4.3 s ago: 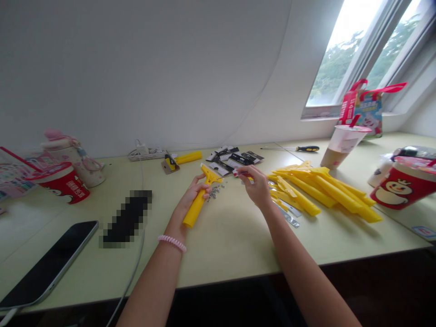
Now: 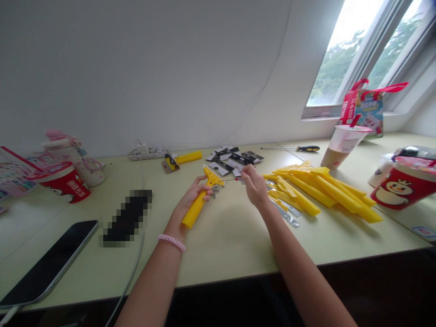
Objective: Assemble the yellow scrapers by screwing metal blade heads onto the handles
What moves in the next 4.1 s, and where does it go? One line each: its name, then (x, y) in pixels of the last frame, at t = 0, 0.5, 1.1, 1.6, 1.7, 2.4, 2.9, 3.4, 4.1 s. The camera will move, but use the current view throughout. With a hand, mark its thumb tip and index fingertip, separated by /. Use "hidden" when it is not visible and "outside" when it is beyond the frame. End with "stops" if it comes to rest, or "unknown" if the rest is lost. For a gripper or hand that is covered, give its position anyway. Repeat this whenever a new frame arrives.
small screwdriver with red collar: (238, 179) (237, 180) (237, 181) (237, 180) (235, 181) (237, 178) (242, 183) (237, 190) (236, 186)
left hand: (211, 188)/(208, 177) (211, 188)/(207, 177) (212, 189)/(208, 177) (211, 188)/(207, 177) (212, 188)/(207, 177) (211, 187)/(207, 176) (205, 184)/(201, 174) stops
right hand: (243, 173)/(241, 176) (240, 175)/(240, 178) (240, 177)/(237, 179) (238, 177)/(237, 177) (237, 178)/(237, 177) (241, 173)/(241, 175) (244, 183)/(241, 182) (241, 191)/(236, 191) (238, 186)/(235, 187)

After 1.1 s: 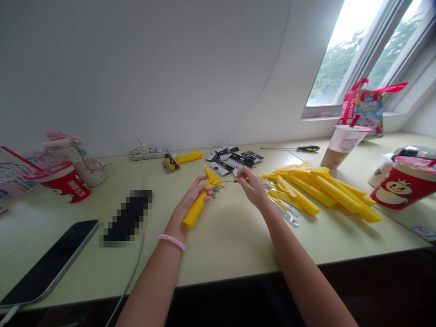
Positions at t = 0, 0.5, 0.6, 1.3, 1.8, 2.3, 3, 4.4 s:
small screwdriver with red collar: (237, 181) (237, 180) (236, 180) (238, 178) (242, 182) (237, 190) (236, 186) (255, 190)
left hand: (212, 188)/(208, 177) (212, 188)/(207, 177) (212, 188)/(208, 177) (211, 187)/(207, 176) (205, 184)/(201, 174) stops
right hand: (240, 177)/(238, 179) (238, 176)/(238, 176) (237, 177)/(237, 176) (241, 173)/(242, 175) (245, 182)/(241, 182) (241, 191)/(237, 190) (238, 186)/(236, 186) (230, 181)/(227, 180)

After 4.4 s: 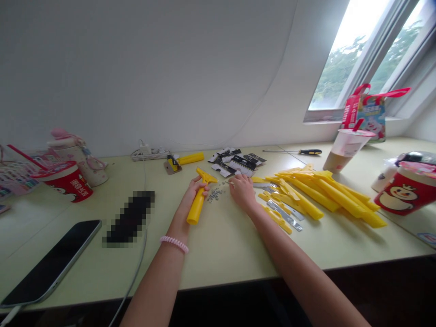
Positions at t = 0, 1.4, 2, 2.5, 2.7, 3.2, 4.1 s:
left hand: (206, 185)/(201, 175) (207, 186)/(200, 177) (206, 186)/(201, 176) (206, 185)/(200, 175) (206, 185)/(201, 174) (209, 185)/(206, 173) (217, 190)/(218, 177)
right hand: (232, 183)/(229, 182) (232, 182)/(228, 183) (228, 180)/(227, 181) (221, 182)/(219, 184) (224, 183)/(220, 185) (228, 183)/(225, 185) (219, 176)/(219, 176)

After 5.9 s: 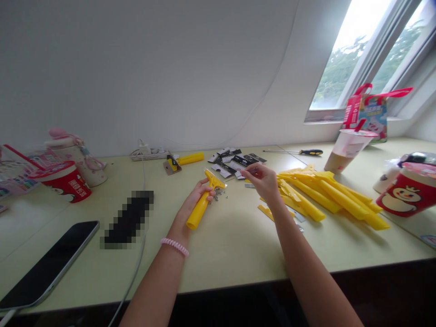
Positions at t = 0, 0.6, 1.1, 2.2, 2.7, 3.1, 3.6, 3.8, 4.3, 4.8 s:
right hand: (243, 172)/(244, 171) (236, 173)/(234, 173) (235, 174)/(232, 173) (244, 171)/(237, 167) (247, 171)/(240, 170) (246, 170)/(244, 166) (243, 172)/(239, 166) (244, 170)/(246, 170) (245, 171)/(240, 170) (249, 171)/(247, 172)

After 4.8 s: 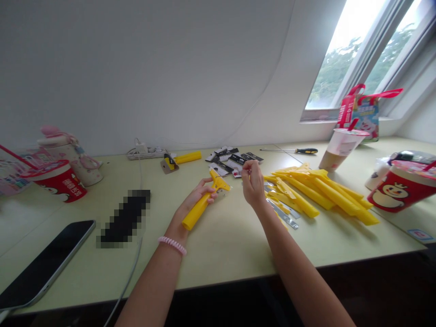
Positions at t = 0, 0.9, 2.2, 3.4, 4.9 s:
yellow scraper: (203, 200) (203, 201) (204, 201) (203, 201) (194, 191)
small screwdriver with red collar: (242, 173) (241, 172) (243, 174) (241, 174) (239, 185)
left hand: (215, 191)/(215, 178) (216, 191)/(216, 180) (215, 192)/(216, 182) (217, 192)/(217, 182) (193, 175)/(197, 171)
right hand: (245, 170)/(244, 170) (243, 169)/(243, 174) (239, 170)/(243, 173) (237, 172)/(240, 174) (245, 188)/(241, 189)

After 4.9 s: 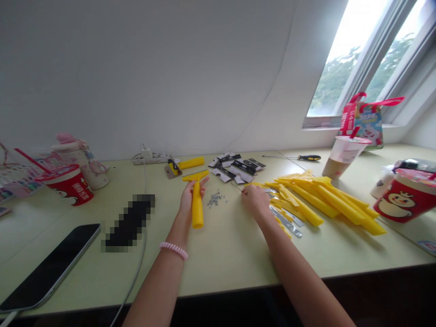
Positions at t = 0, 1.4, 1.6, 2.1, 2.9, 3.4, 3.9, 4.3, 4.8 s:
yellow scraper: (197, 196) (199, 187) (202, 186) (204, 183) (237, 196) (228, 187) (230, 178) (200, 162) (193, 168)
black and white cardboard sleeve: hidden (230, 208) (222, 193) (222, 183) (222, 188) (214, 178) (212, 177) (185, 168) (176, 171)
left hand: (196, 181)/(201, 177) (190, 182)/(192, 172) (196, 180)/(197, 171) (200, 178)/(201, 171) (215, 184)/(222, 183) (214, 187)/(206, 173) (208, 186)/(209, 181) (186, 177)/(184, 171) (179, 182)/(181, 178)
right hand: (247, 194)/(244, 195) (246, 200)/(236, 197) (232, 188)/(226, 182) (228, 183)/(229, 182) (230, 179)/(232, 175) (229, 195)/(227, 176) (236, 181)/(233, 174) (245, 175)/(238, 170) (243, 176)/(237, 176)

